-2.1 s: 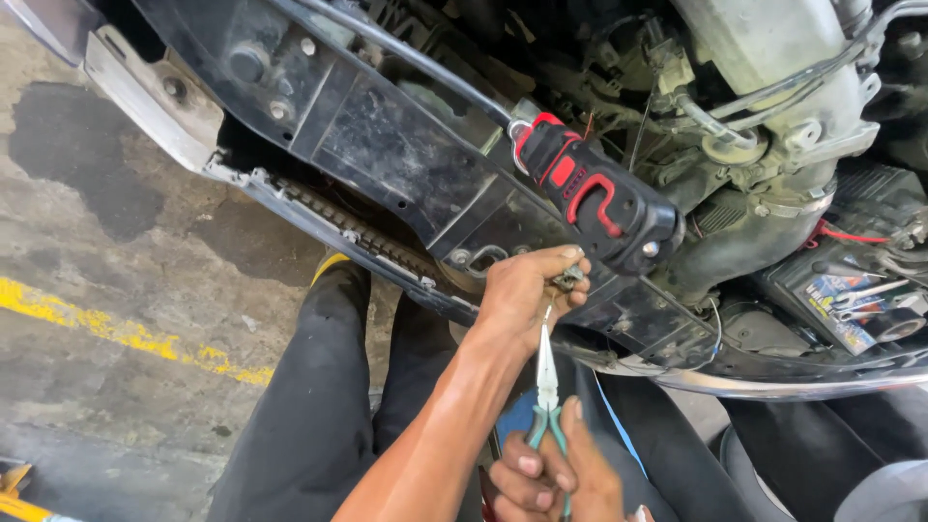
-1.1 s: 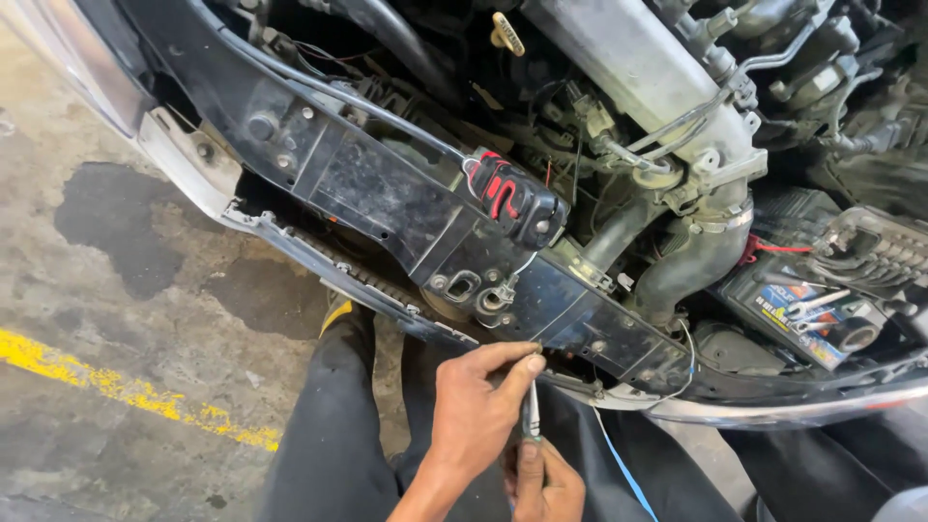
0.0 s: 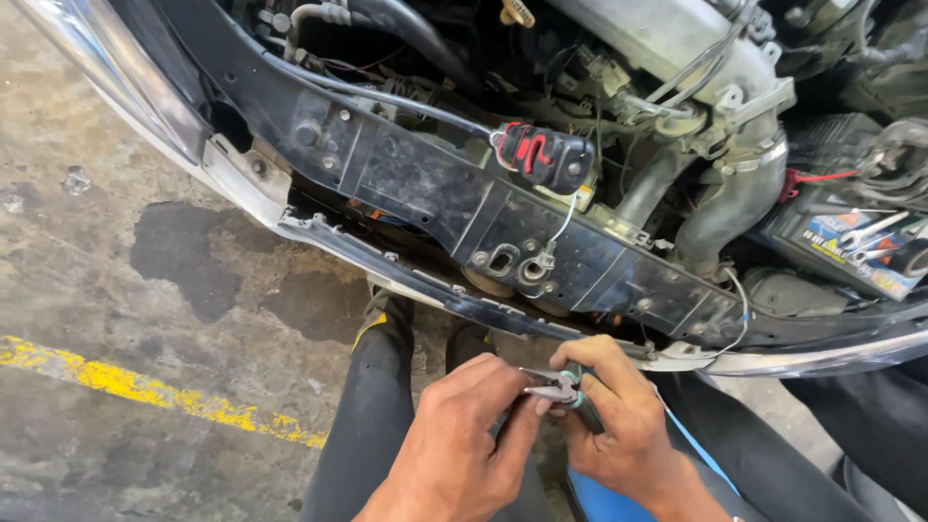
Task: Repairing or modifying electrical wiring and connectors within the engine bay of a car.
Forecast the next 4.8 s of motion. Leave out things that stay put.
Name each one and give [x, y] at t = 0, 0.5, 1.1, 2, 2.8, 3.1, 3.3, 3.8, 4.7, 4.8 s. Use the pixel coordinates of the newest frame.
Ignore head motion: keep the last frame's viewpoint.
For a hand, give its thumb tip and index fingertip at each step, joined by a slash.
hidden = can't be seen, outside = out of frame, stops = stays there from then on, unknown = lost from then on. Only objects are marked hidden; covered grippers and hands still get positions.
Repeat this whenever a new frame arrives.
needle-nose pliers with teal handles: [566, 390] [519, 396] [460, 406] [449, 383] [436, 376] [439, 367] [442, 362] [398, 365] [161, 377] [218, 297]
short green wire with metal terminal: hidden [501, 388] hidden hidden hidden hidden hidden [380, 361] [365, 345] [363, 342]
left hand: [540, 403]/[537, 392] [496, 400]/[497, 391] [446, 415]/[445, 415] [434, 388]/[443, 401] [420, 377]/[417, 382] [426, 369]/[423, 371] [423, 356]/[433, 379] [377, 366]/[390, 389] [111, 397]/[144, 417] [169, 436]/[189, 458]
right hand: [545, 397]/[559, 375] [504, 416]/[495, 375] [456, 426]/[458, 398] [445, 396]/[446, 376] [433, 390]/[435, 372] [434, 381]/[435, 364] [429, 379]/[430, 369] [390, 392]/[385, 392] [175, 401]/[214, 395] [194, 313]/[223, 332]

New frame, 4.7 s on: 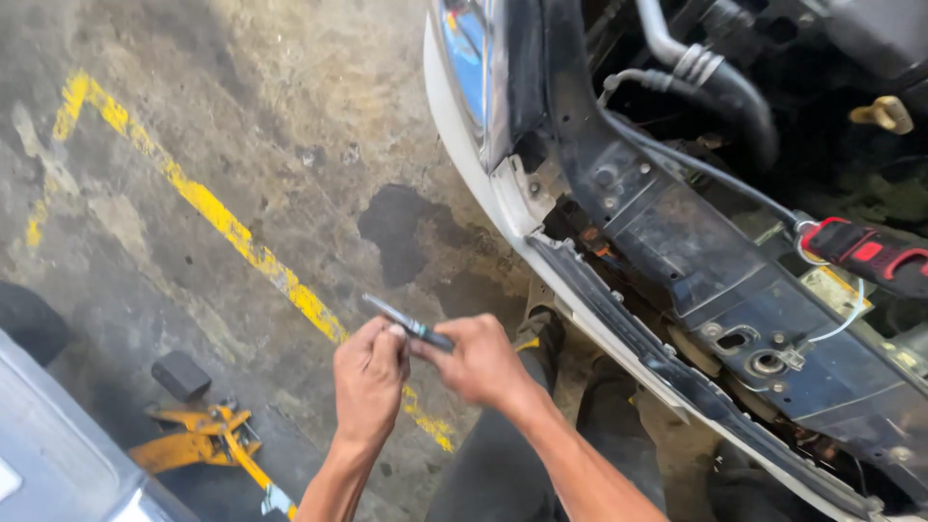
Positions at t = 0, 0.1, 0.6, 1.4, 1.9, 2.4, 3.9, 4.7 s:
needle-nose pliers with teal handles: [413, 326] [462, 278] [653, 365] [619, 370] [589, 353] [697, 444] outside outside
short green wire with metal terminal: [612, 369] [613, 367] [621, 355] hidden hidden [652, 416] hidden hidden
long loose white wire: outside outside outside outside outside outside outside [784, 513]
left hand: [394, 329]/[407, 353] [441, 378]/[441, 400] [614, 368]/[616, 362] [616, 368]/[611, 384] [601, 404]/[613, 426] [645, 429]/[659, 459] [881, 518]/[891, 489] [672, 473]/[675, 466]
right hand: [419, 349]/[440, 355] [444, 285]/[454, 307] [635, 377]/[641, 353] [620, 396]/[631, 405] [587, 376]/[582, 384] [681, 468]/[686, 456] outside [802, 521]/[822, 510]

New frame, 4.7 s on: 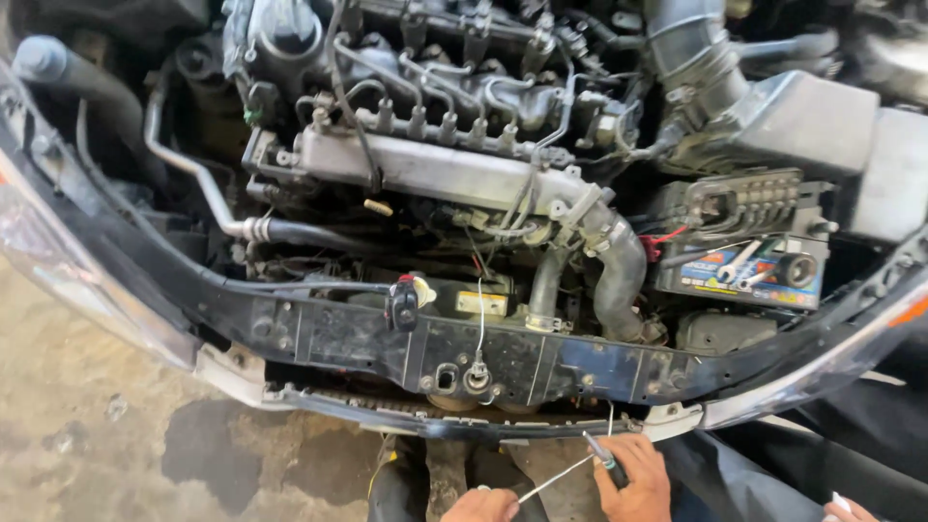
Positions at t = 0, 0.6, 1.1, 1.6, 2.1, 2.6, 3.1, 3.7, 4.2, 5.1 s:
needle-nose pliers with teal handles: [606, 458] [552, 476] [569, 468] [590, 458] [582, 436] [584, 438] [565, 454] [545, 444] [572, 406] [619, 370]
long loose white wire: [558, 476] [561, 458] [558, 465] [557, 465] [549, 486] [553, 475] [554, 463] [563, 435] [512, 519] [594, 491]
left hand: [512, 499]/[510, 491] [515, 413]/[526, 405] [488, 425]/[487, 412] [550, 474]/[547, 473] [533, 471]/[531, 469] [540, 467]/[543, 471] [546, 455]/[551, 461] [535, 452]/[540, 454] [558, 492]/[558, 492] [554, 461]/[570, 468]
right hand: [599, 464]/[601, 446] [546, 471]/[546, 454] [579, 472]/[581, 457] [564, 477]/[567, 468] [558, 450]/[555, 446] [564, 456]/[554, 433] [563, 474]/[547, 418] [554, 464]/[550, 437] [560, 430]/[559, 422] [627, 390]/[638, 369]

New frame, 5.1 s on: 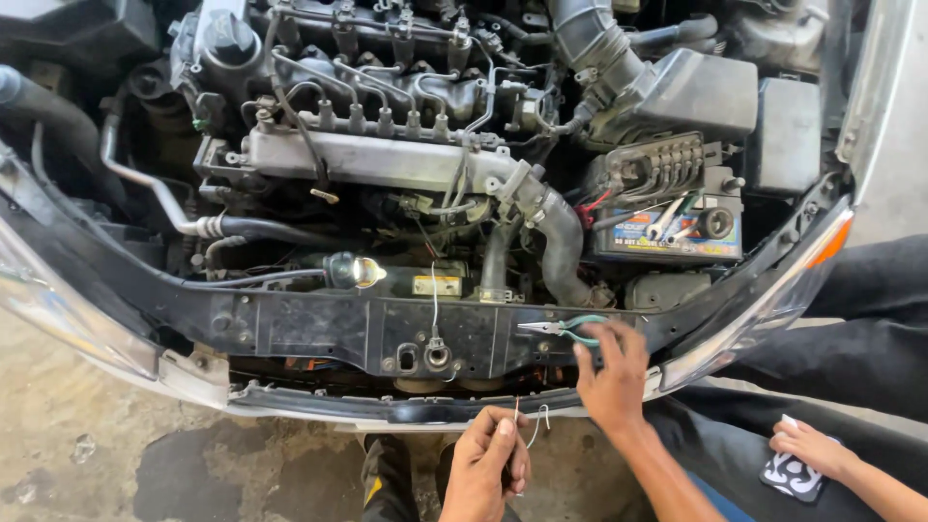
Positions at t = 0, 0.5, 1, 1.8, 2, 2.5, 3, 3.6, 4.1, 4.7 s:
short green wire with metal terminal: hidden [589, 391] [532, 444] [525, 426] [528, 435] [539, 449] [564, 507] hidden hidden hidden
long loose white wire: [536, 425] [540, 420] [505, 452] [538, 451] [537, 454] [540, 478] [555, 448] [576, 401] [608, 503] outside
left hand: [509, 418]/[526, 424] [538, 445]/[541, 454] [523, 444]/[519, 447] [523, 434]/[516, 418] [527, 443]/[520, 426] [536, 457]/[532, 444] [538, 505]/[537, 496] outside outside outside
right hand: [576, 348]/[583, 327] [621, 371]/[612, 380] [544, 430]/[531, 432] [542, 431]/[531, 411] [541, 438]/[531, 424] [544, 450]/[542, 444] [574, 521]/[560, 508] outside outside outside

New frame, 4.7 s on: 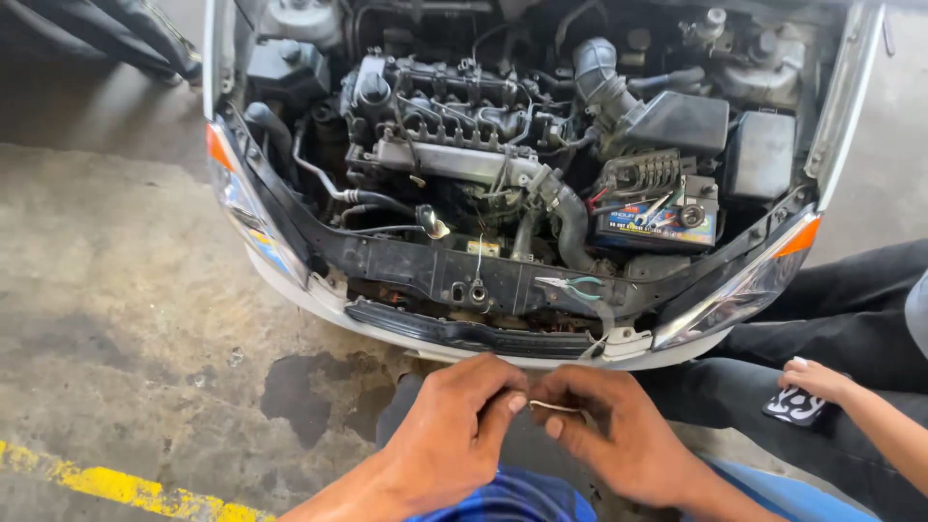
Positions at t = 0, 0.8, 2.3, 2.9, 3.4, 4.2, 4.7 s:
long loose white wire: [592, 348] [557, 378] [547, 451] [596, 453] [560, 505] outside [520, 323]
left hand: [515, 397]/[519, 392] [412, 501]/[430, 437] outside outside outside/[407, 517] [421, 512]/[419, 476] [409, 371]/[420, 377]
right hand: [549, 425]/[543, 402] [460, 444]/[466, 434] outside outside outside/[443, 520] [495, 434]/[495, 422] [425, 391]/[422, 369]

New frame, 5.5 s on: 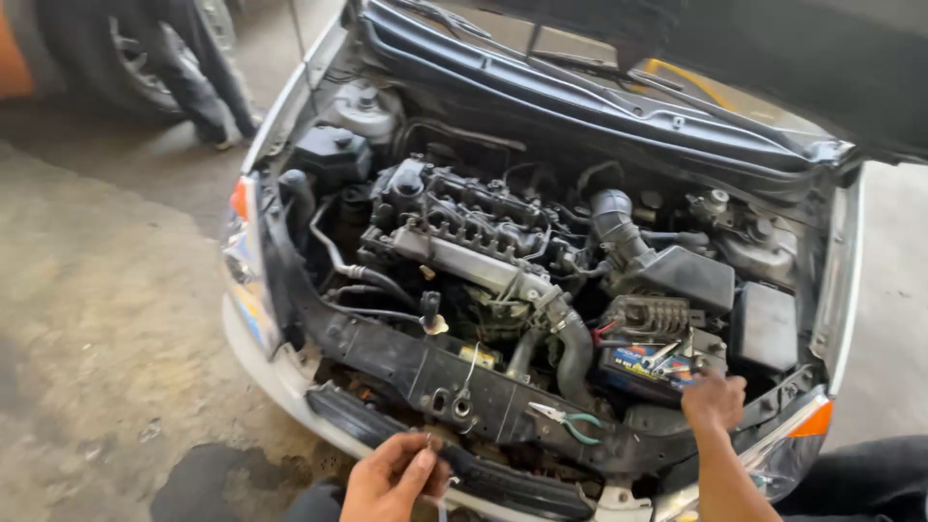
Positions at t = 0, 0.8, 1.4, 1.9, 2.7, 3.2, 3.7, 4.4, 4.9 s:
long loose white wire: [442, 500] outside outside outside outside outside outside outside outside
left hand: [427, 448]/[436, 442] outside outside outside outside outside outside outside outside
right hand: [693, 373]/[701, 365] outside outside outside outside outside outside outside outside

